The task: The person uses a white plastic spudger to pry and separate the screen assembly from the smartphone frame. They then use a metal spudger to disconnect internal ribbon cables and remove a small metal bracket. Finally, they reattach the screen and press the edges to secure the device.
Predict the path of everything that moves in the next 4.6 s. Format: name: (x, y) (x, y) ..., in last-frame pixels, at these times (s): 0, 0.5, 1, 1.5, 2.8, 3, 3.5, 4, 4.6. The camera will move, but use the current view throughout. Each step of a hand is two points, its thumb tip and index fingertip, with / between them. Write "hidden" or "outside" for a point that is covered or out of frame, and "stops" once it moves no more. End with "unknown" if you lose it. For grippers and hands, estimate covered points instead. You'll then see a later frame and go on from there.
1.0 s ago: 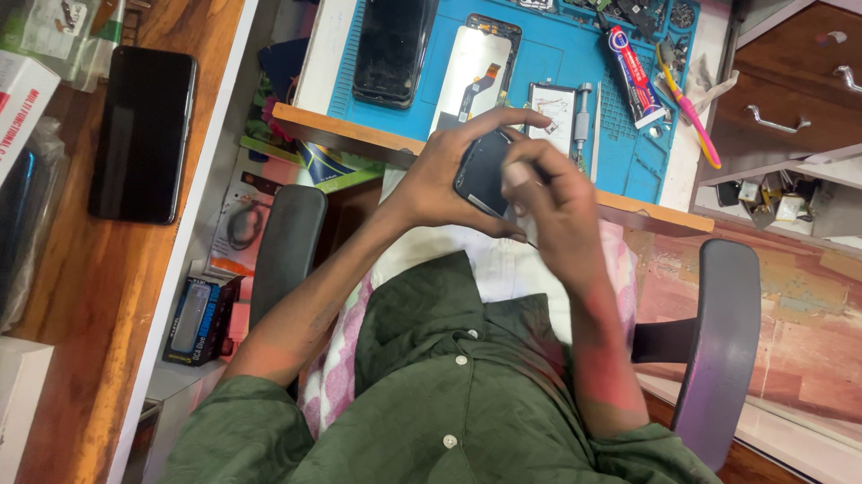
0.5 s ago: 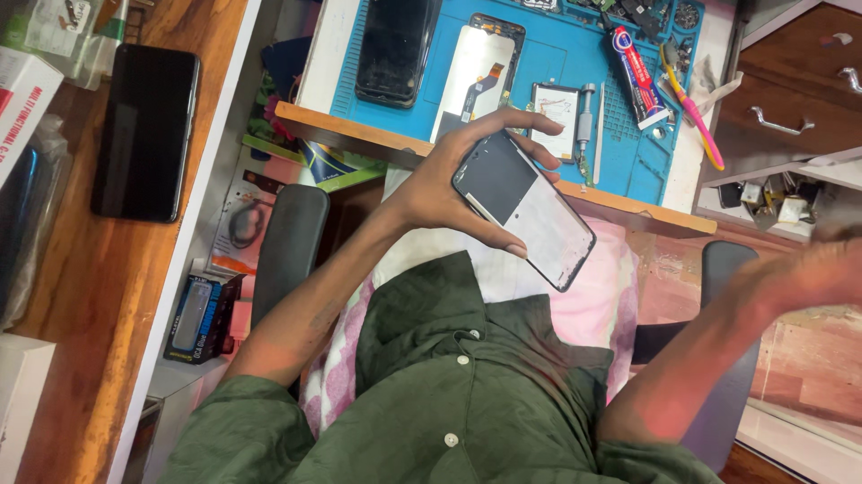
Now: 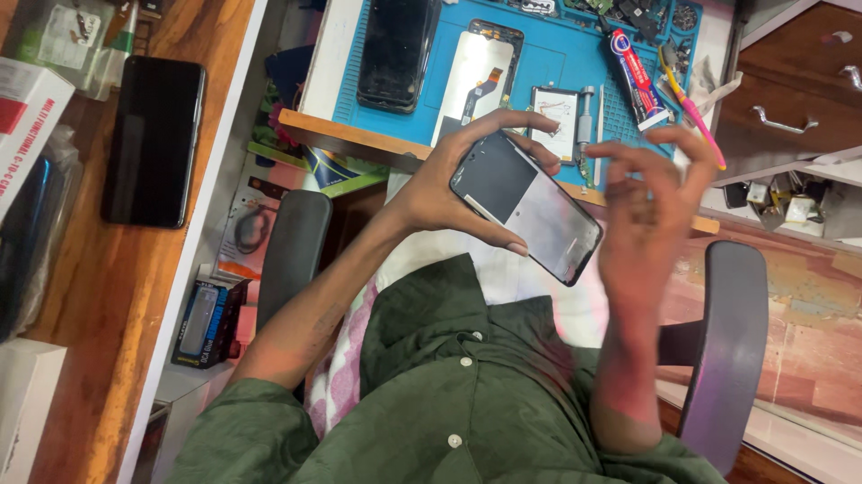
black and silver smartphone frame: (527, 208) (517, 203) (517, 208) (517, 208) (519, 201) (515, 200) (509, 206) (494, 205) (493, 207)
left hand: (519, 254)/(544, 130) (512, 237)/(539, 116) (510, 237)/(533, 120) (513, 238)/(536, 118) (508, 227)/(529, 122) (501, 231)/(525, 128) (499, 241)/(531, 133) (488, 144)/(532, 100) (478, 145)/(518, 92)
right hand: (618, 170)/(605, 166) (478, 185)/(479, 161) (483, 186)/(483, 167) (476, 189)/(476, 171) (464, 200)/(462, 177) (461, 209)/(451, 189) (467, 199)/(461, 182) (530, 138)/(545, 113) (526, 135)/(541, 112)

